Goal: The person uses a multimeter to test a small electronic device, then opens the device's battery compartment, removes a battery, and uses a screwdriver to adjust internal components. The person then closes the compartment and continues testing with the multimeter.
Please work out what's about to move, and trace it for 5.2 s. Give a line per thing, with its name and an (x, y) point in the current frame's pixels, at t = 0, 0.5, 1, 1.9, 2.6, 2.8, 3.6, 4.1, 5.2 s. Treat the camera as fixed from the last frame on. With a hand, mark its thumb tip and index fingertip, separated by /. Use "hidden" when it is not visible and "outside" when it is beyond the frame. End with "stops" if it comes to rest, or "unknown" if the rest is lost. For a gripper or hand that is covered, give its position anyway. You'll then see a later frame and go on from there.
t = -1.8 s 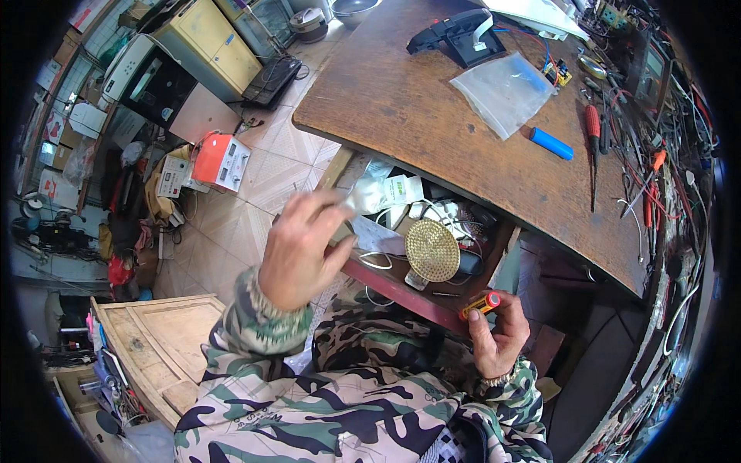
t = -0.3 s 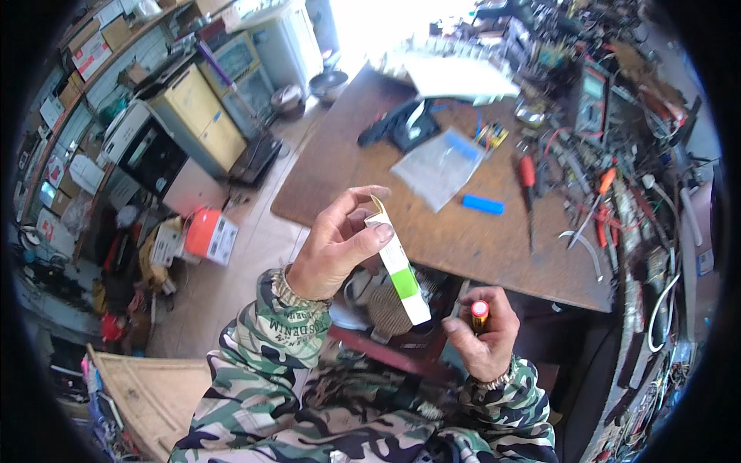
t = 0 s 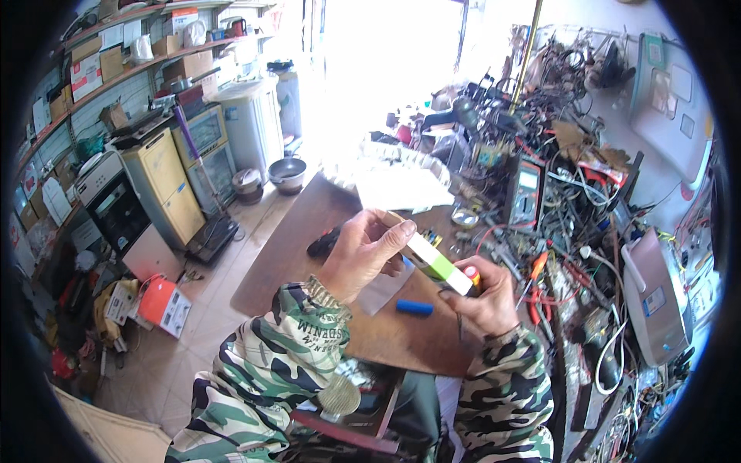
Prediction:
small white and green cardboard box: (437, 263) (460, 244) (459, 242) (452, 239) (454, 249) (455, 256) (450, 250) (476, 250) (489, 245)
yellow and red cylindrical battery: (470, 280) (481, 271) (490, 264) (492, 261) (495, 261) (496, 267) (490, 269) (509, 266) hidden
black magnetic USB charging cable: hidden hidden hidden hidden hidden hidden hidden (432, 236) (440, 275)
left hand: (406, 226)/(401, 232) (428, 244)/(433, 230) (418, 245)/(422, 229) (423, 237)/(422, 219) (425, 254)/(423, 231) (428, 268)/(426, 246) (429, 259)/(421, 246) (439, 263)/(437, 254) (439, 285)/(433, 261)
right hand: (440, 298)/(447, 276) (498, 234)/(482, 244) (495, 233)/(477, 245) (481, 259)/(469, 243) (485, 261)/(469, 250) (490, 258)/(472, 253) (489, 249)/(472, 246) (514, 236)/(500, 236) (522, 217)/(510, 223)

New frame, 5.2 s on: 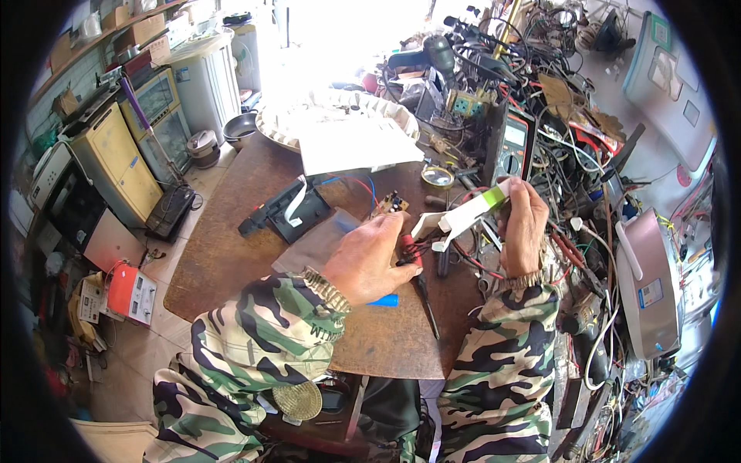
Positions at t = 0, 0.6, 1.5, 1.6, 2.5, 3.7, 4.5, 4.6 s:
small white and green cardboard box: (472, 211) (479, 223) (499, 227) stops
yellow and red cylindrical battery: hidden (523, 208) (444, 248) (443, 248) (445, 236) (435, 244) (424, 250) (422, 249)
black magnetic USB charging cable: (411, 249) (402, 208) (415, 202) (415, 202) (400, 208) (391, 256) (392, 262) (388, 262)
left hand: (411, 261)/(402, 230) (390, 216)/(401, 223) (409, 230)/(419, 215) (408, 232)/(418, 217) (390, 223)/(402, 219) (404, 254)/(400, 238) (396, 229)/(399, 215) (393, 225)/(398, 214)
right hand: (514, 179)/(498, 185) (506, 193)/(508, 204) (406, 244)/(414, 232) (404, 245)/(411, 233) (419, 238)/(422, 225) (416, 254)/(412, 234) (407, 263)/(406, 239) (405, 262)/(403, 236)

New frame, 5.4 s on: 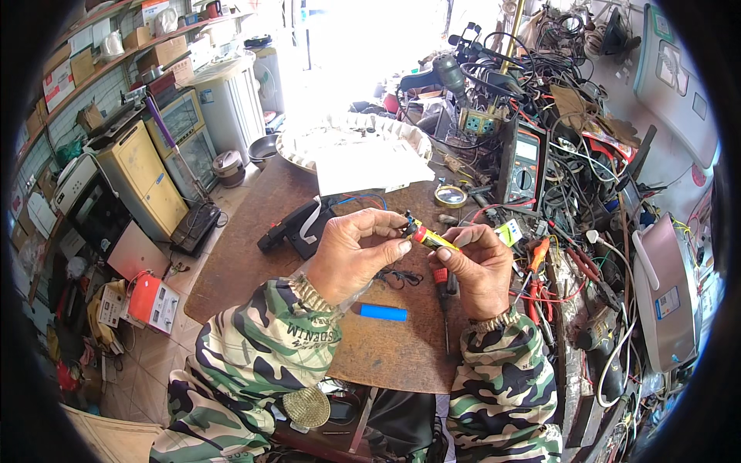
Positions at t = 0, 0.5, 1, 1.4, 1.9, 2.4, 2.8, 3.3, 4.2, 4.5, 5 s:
yellow and red cylindrical battery: (437, 241) (420, 242) (387, 199) (385, 196) (379, 195) (380, 197) (397, 224) (398, 225) (397, 242) (397, 232) (395, 213)
black magnetic USB charging cable: (396, 275) (391, 280) (380, 270) (381, 268) (377, 267) (376, 276) (387, 282) (407, 264) (416, 276) (413, 274) (405, 261)
left hand: (405, 247)/(405, 223) (408, 248)/(414, 232) (363, 203)/(380, 188) (360, 201)/(379, 185) (355, 200)/(377, 185) (353, 198)/(378, 184) (367, 216)/(392, 206) (387, 226)/(392, 213) (393, 247)/(398, 230) (386, 232)/(394, 221) (377, 213)/(386, 201)
right hand: (437, 253)/(455, 244) (451, 243)/(446, 227) (407, 287)/(397, 257) (374, 286)/(374, 280) (402, 277)/(401, 245) (398, 290)/(387, 262) (416, 276)/(405, 261) (428, 258)/(435, 240) (430, 257)/(430, 238) (445, 243)/(436, 229) (401, 275)/(418, 238)

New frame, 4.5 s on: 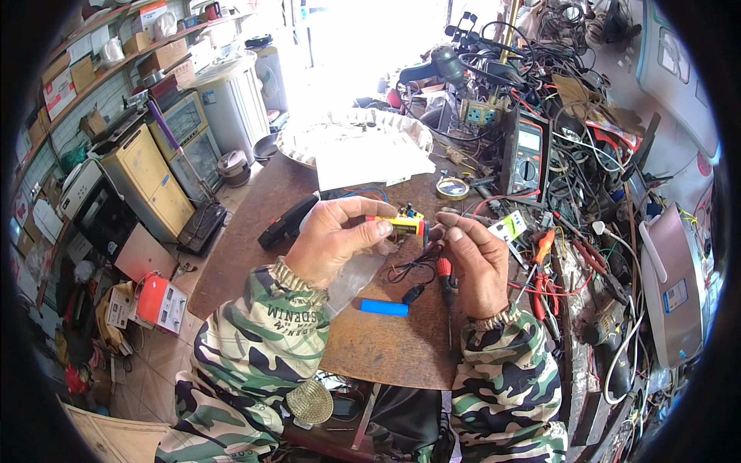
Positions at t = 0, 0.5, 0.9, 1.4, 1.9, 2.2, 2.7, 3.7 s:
yellow and red cylindrical battery: (396, 225) (393, 206) (402, 218) (408, 224) (406, 222) (405, 222) (429, 221) (443, 210)
black magnetic USB charging cable: (413, 267) (404, 255) (406, 275) (406, 278) (408, 266) (403, 270) (414, 271) (423, 267)
left hand: (384, 225)/(392, 214) (375, 206)/(384, 194) (386, 216)/(396, 205) (395, 219)/(403, 211) (394, 218)/(398, 212) (393, 218)/(396, 210) (397, 220)/(405, 206) (417, 265)/(430, 247)
right hand: (445, 236)/(435, 221) (401, 269)/(418, 231) (414, 257)/(405, 253) (413, 257)/(412, 253) (426, 252)/(430, 247) (421, 253)/(421, 226) (449, 228)/(440, 218) (467, 217)/(453, 214)

